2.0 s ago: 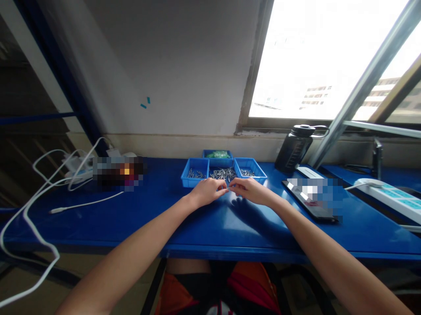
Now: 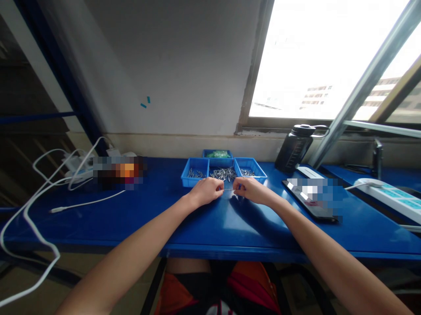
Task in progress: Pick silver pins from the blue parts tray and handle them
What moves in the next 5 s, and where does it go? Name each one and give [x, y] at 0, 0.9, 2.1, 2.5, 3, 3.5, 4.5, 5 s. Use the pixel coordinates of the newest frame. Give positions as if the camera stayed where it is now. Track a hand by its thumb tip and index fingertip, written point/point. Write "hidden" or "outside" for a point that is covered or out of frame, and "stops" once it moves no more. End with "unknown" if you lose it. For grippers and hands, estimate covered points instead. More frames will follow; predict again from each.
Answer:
silver pin: [228, 190] [246, 170] hidden hidden hidden hidden hidden hidden
silver pin: hidden hidden hidden [228, 184] [226, 190] [225, 194] [228, 188] [229, 188]
right hand: [235, 192]/[235, 192] [243, 171]/[243, 173] [226, 188]/[224, 184] [229, 189]/[230, 190] [229, 194]/[230, 196] [228, 195]/[230, 198] [231, 188]/[228, 193] [230, 191]/[228, 194]

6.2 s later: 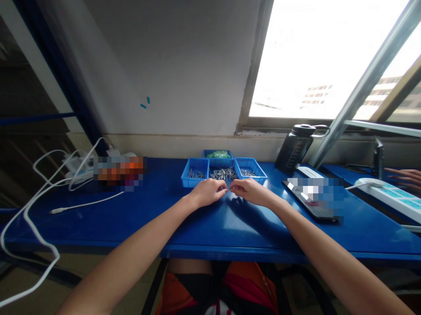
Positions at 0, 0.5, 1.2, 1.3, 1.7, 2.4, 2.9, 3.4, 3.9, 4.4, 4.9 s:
left hand: [227, 191]/[226, 192] [225, 190]/[224, 191] [224, 187]/[222, 190] [224, 188]/[222, 190] [224, 191]/[223, 190] [224, 185]/[222, 188] [224, 191]/[223, 190] [223, 191]/[223, 190] [224, 188]/[222, 189] [224, 183]/[222, 187] [222, 187]/[223, 187]

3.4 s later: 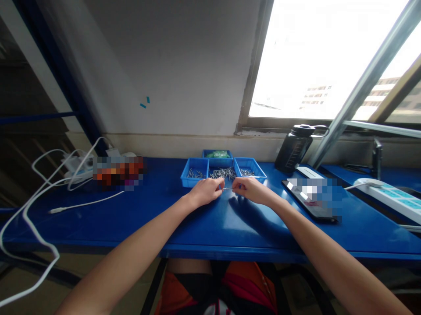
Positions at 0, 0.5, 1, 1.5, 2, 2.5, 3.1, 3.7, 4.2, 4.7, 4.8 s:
silver pin: [228, 188] [228, 186] [228, 183] [228, 185] [230, 181] [237, 179] hidden hidden hidden hidden hidden
right hand: [234, 190]/[234, 191] [234, 187]/[234, 191] [233, 183]/[238, 193] [234, 187]/[234, 187] [238, 181]/[237, 182] [237, 181]/[233, 179] [228, 191]/[223, 185] [227, 190]/[223, 182] [225, 190]/[222, 181] stops

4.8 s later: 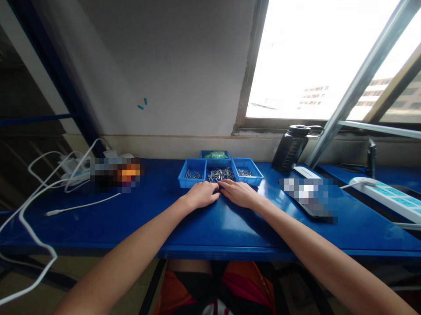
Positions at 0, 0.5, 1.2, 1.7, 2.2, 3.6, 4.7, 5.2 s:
silver pin: hidden hidden [223, 192] [223, 192] [225, 189] stops
left hand: [220, 195]/[218, 192] [219, 192]/[218, 185] [220, 193]/[221, 190] [221, 192]/[219, 194] [221, 191]/[219, 192] [223, 191]/[222, 190] [224, 191]/[227, 190] [223, 190]/[222, 190]
right hand: [223, 190]/[217, 183] [225, 189]/[220, 190] [225, 193]/[223, 193] [225, 191]/[224, 192] [228, 187]/[227, 189] [228, 187]/[227, 188] [226, 190]/[228, 195] [227, 189]/[226, 189]

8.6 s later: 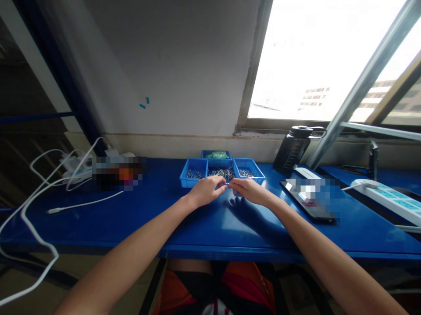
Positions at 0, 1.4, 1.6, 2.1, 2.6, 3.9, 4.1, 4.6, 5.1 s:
silver pin: [228, 185] [227, 186] [227, 186] [227, 186] [227, 184] [227, 184] [227, 183] [228, 182] [248, 171]
left hand: [226, 187]/[227, 185] [224, 190]/[222, 192] [223, 190]/[222, 191] [223, 189]/[222, 188] [223, 183]/[219, 189] [223, 185]/[222, 187] [223, 182]/[220, 188] [224, 184]/[222, 186] [222, 192]/[219, 190]
right hand: [230, 185]/[231, 192] [232, 187]/[231, 190] [232, 187]/[232, 189] [232, 188]/[232, 191] [233, 184]/[234, 192] [233, 185]/[234, 190] [233, 182]/[235, 191] [235, 181]/[235, 189] [251, 171]/[252, 172]

